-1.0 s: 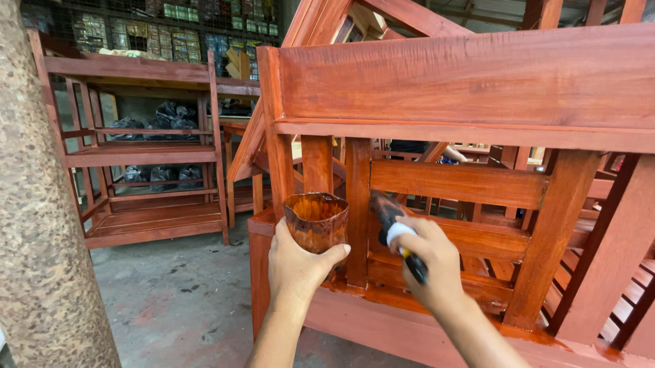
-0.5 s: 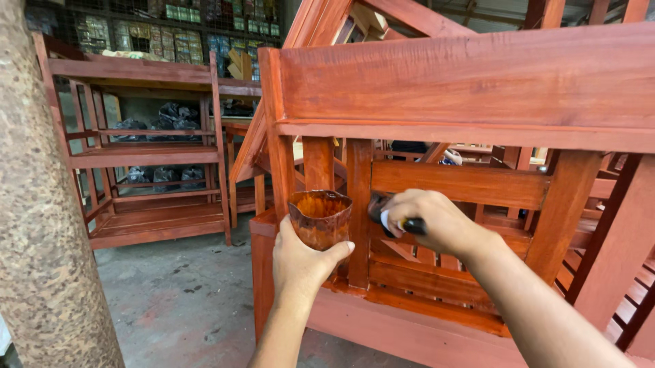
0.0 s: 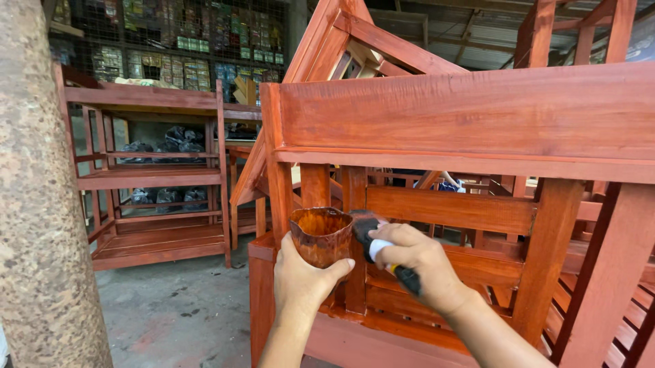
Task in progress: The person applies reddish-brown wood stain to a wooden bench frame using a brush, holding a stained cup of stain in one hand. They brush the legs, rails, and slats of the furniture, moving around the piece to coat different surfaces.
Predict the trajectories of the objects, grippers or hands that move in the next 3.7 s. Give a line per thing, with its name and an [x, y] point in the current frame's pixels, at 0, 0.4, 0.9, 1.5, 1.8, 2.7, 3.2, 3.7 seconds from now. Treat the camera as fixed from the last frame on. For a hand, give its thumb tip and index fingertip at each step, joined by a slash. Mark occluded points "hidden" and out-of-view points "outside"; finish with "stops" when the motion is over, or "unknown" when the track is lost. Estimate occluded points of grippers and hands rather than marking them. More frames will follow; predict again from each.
stained brown plastic cup: [321, 237] [314, 236] [311, 250] [304, 258] [284, 261] [265, 264] [307, 270] [397, 287]
black and yellow paintbrush: [382, 250] [397, 195] [423, 270] [416, 320] [356, 312] [304, 315] [355, 319] [447, 343]
left hand: [348, 264]/[296, 234] [341, 261]/[291, 230] [339, 273]/[291, 244] [330, 283]/[285, 255] [313, 283]/[269, 257] [291, 286]/[246, 261] [334, 296]/[289, 265] [429, 322]/[373, 277]
right hand: [393, 265]/[387, 261] [404, 219]/[399, 210] [412, 278]/[425, 271] [407, 319]/[423, 319] [352, 312]/[360, 306] [306, 319]/[300, 318] [361, 323]/[354, 326] [450, 351]/[446, 350]

